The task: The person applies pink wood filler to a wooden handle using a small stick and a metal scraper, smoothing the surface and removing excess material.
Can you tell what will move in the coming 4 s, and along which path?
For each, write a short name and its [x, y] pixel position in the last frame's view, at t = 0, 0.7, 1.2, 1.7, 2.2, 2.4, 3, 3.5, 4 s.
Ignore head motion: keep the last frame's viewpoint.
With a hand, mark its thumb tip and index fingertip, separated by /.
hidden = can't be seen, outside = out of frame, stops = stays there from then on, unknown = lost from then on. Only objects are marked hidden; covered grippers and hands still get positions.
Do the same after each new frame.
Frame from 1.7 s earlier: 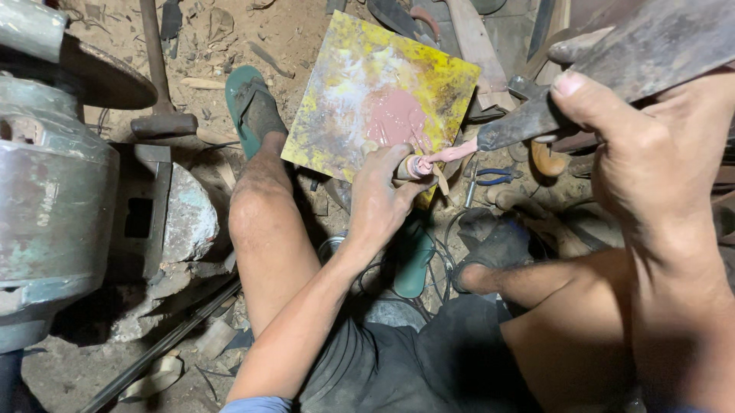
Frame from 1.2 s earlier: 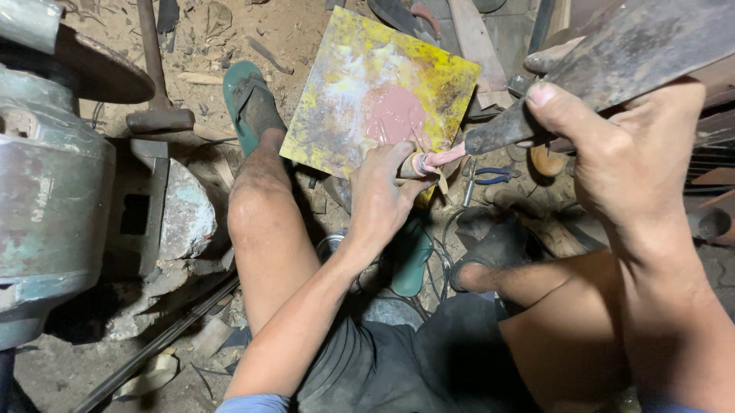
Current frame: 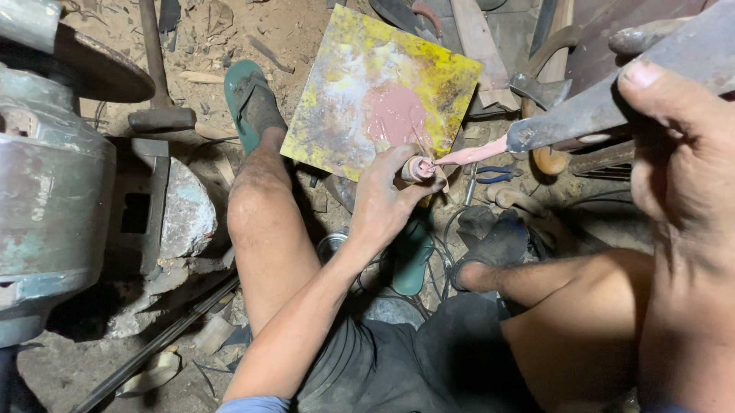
steel machete blade: [626, 89] [626, 77] [605, 67] [605, 68] [617, 80] [615, 85] [610, 67] [568, 59] [549, 59]
right hand: [644, 81]/[652, 47] [564, 106]/[583, 63] [530, 101]/[541, 84] [536, 96]/[546, 72] [613, 71]/[622, 36] [624, 73]/[635, 44] [542, 95]/[549, 75] [505, 98]/[502, 88] [491, 107]/[490, 107]

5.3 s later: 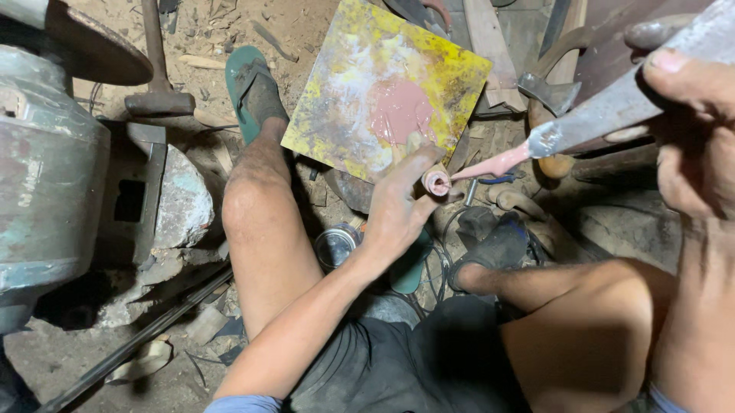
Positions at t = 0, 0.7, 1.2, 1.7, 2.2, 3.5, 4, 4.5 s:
steel machete blade: [626, 101] [634, 45] [557, 21] [487, 50] [394, 76] [385, 66] [388, 68] [393, 60]
wooden handle: [430, 182] [442, 175] [440, 153] [428, 148] [389, 177] [387, 138] [384, 129] [399, 123]
left hand: [450, 193]/[438, 156] [463, 194]/[441, 167] [464, 169]/[443, 133] [448, 165]/[434, 132] [387, 131]/[358, 83] [402, 10]/[376, 0] [398, 2]/[373, 18] [396, 1]/[367, 8]
right hand: [665, 73]/[649, 59] [571, 79]/[576, 56] [512, 54]/[508, 47] [468, 74]/[500, 79] [395, 123]/[397, 110] [391, 158]/[396, 120] [395, 156]/[403, 111] [357, 167]/[363, 133]

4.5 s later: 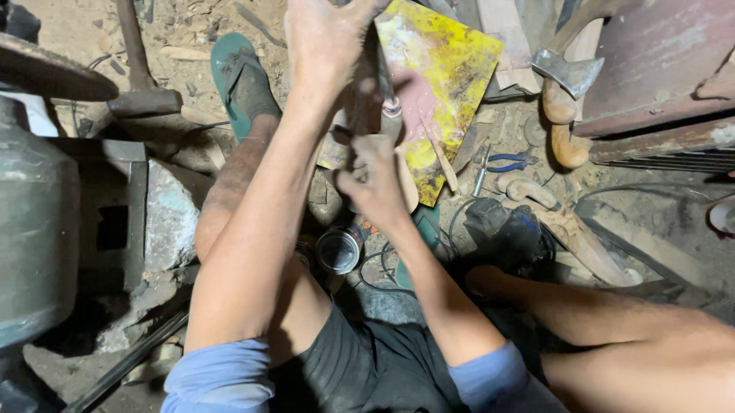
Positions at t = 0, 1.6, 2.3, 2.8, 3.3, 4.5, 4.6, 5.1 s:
steel machete blade: [380, 57] [336, 55] [300, 60] [271, 64] [258, 75] [254, 79] [260, 86] [259, 93]
wooden handle: [389, 128] [370, 129] [370, 189] [358, 202] [360, 211] [304, 236] [307, 240] [315, 231]
left hand: outside [330, 0]/outside unknown
right hand: [346, 175]/[351, 137] [359, 146]/[384, 91] [364, 206]/[409, 124] [335, 216]/[388, 132] [338, 226]/[384, 140] [297, 276]/[346, 176] [299, 278]/[337, 176] [305, 265]/[358, 169]

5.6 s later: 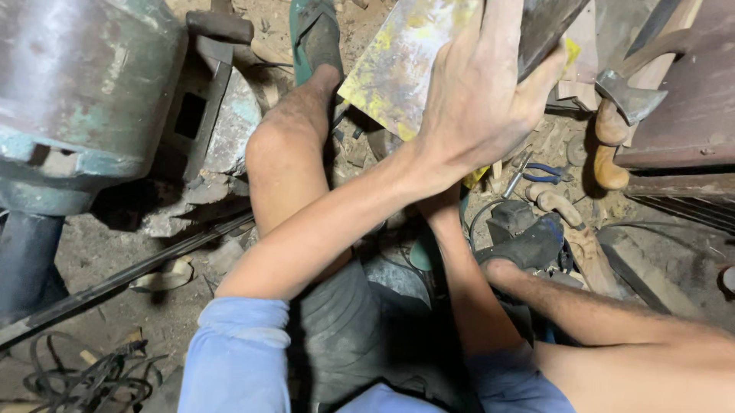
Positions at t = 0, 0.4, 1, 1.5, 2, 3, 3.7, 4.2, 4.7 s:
steel machete blade: [549, 29] [479, 84] outside outside outside outside outside [417, 17] [457, 58]
wooden handle: [436, 159] [443, 167] [455, 181] [466, 186] [461, 178] [478, 203] [456, 234] [448, 241] [450, 270]
left hand: [555, 57]/outside [495, 106]/[481, 49] outside outside outside outside outside outside outside
right hand: [411, 172]/[426, 151] [404, 171]/[418, 147] [527, 182]/[511, 108] [570, 183]/[542, 90] [504, 162]/[469, 125] [527, 187]/[407, 168] [469, 204]/[392, 186] [460, 216]/[402, 177] [432, 237]/[500, 135]

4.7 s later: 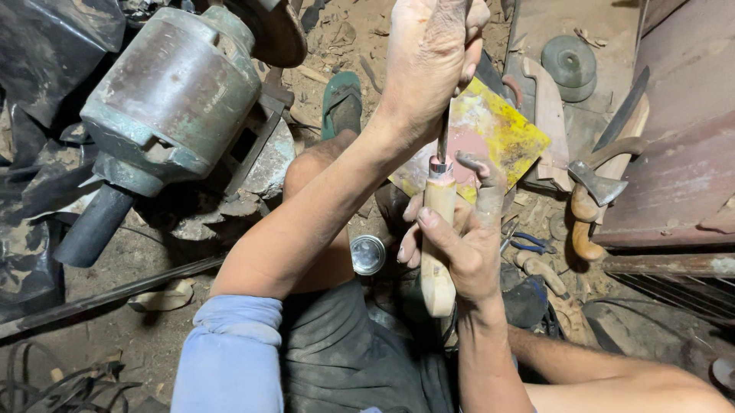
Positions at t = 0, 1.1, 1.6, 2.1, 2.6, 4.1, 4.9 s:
steel machete blade: [446, 98] hidden [441, 178] [449, 92] [441, 41] [418, 35] [473, 40]
wooden handle: [438, 241] [451, 193] [441, 199] [433, 203] [451, 215] [449, 190] [458, 244]
right hand: [426, 212]/[473, 151] [440, 187]/[450, 166] [446, 189]/[438, 176] [419, 207]/[442, 164] [487, 193]/[429, 172] [497, 208]/[499, 153] [422, 262]/[503, 174]

